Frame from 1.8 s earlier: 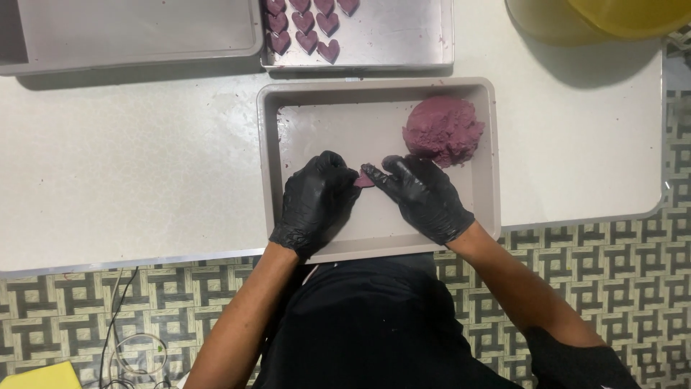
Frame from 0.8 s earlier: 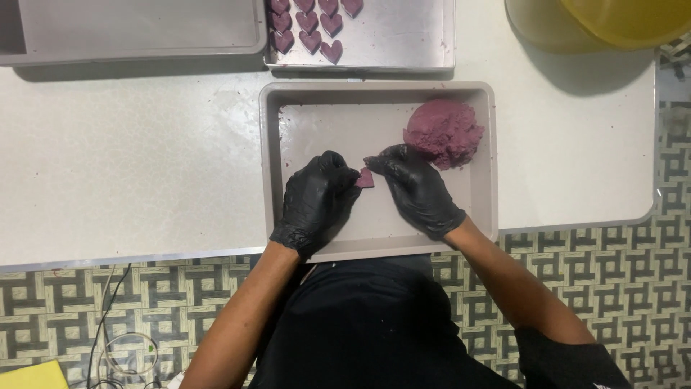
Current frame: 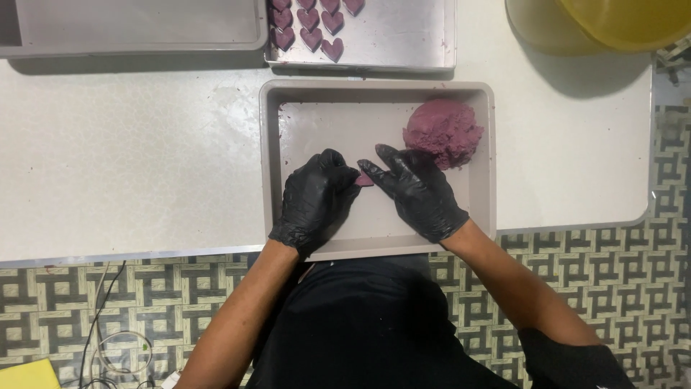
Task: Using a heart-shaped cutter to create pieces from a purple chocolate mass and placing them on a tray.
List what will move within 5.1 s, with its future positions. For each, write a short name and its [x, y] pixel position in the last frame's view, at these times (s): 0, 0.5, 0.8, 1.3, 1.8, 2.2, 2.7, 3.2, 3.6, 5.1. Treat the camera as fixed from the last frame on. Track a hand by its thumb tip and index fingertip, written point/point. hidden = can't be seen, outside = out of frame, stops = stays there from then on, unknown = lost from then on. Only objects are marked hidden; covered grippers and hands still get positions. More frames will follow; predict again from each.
heart-shaped metal cutter: [362, 180] [362, 180] [360, 181] [361, 178] [361, 177] [360, 180] [360, 180] [360, 178] [360, 178] [338, 155]
left hand: [359, 184]/[356, 183] [360, 183]/[354, 181] [355, 185]/[351, 185] [356, 184]/[347, 184] [351, 189]/[351, 180] [350, 186]/[355, 184] [348, 185]/[352, 184] [348, 186]/[352, 182] [348, 187]/[351, 186] [335, 152]/[336, 162]
right hand: [384, 177]/[362, 162] [391, 174]/[364, 159] [392, 182]/[359, 169] [395, 191]/[360, 179] [379, 175]/[369, 152] [370, 193]/[361, 165] [361, 186]/[365, 179] [362, 186]/[365, 178] [363, 184]/[363, 175] [360, 182]/[358, 152]

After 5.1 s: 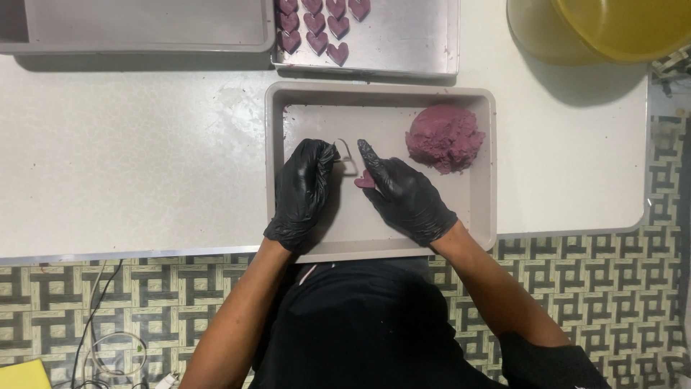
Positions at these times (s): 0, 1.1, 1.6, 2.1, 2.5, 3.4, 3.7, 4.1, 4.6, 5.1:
heart-shaped metal cutter: [344, 158] [341, 158] [338, 167] [340, 167] [341, 166] [369, 177] stops
purple chocolate heart: [365, 180] [369, 171] [364, 24] [361, 19] [361, 29] stops
small purple chocolate lump: hidden hidden hidden hidden hidden hidden [471, 150] [408, 184] [386, 179] [371, 179]
left hand: [342, 154]/[342, 164] [334, 152]/[336, 164] [331, 168]/[329, 183] [331, 165]/[330, 179] [333, 166]/[333, 179] [360, 172]/[355, 183] [369, 184]/[364, 186] [363, 185]/[360, 187] [365, 195]/[362, 185] [367, 194]/[360, 187]
right hand: [364, 185]/[363, 155] [361, 177]/[359, 128] [362, 35]/[367, 2] [358, 28]/outside [380, 22]/outside [470, 159]/[476, 129] [458, 160]/[470, 135] [412, 181]/[406, 165] [379, 183]/[381, 164] [373, 186]/[374, 176]

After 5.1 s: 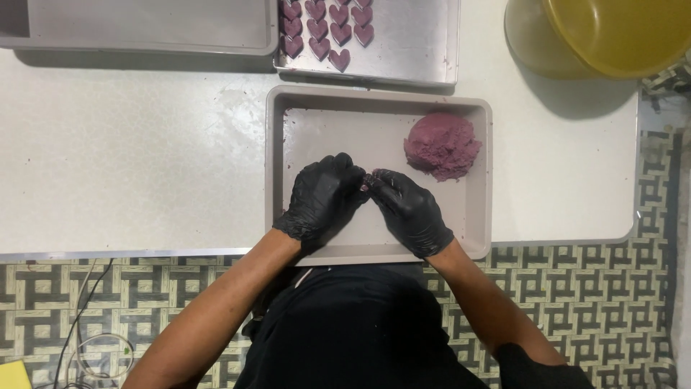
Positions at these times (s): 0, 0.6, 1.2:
right hand: [369, 189]/[370, 179] [383, 192]/[379, 181] [381, 192]/[377, 177]

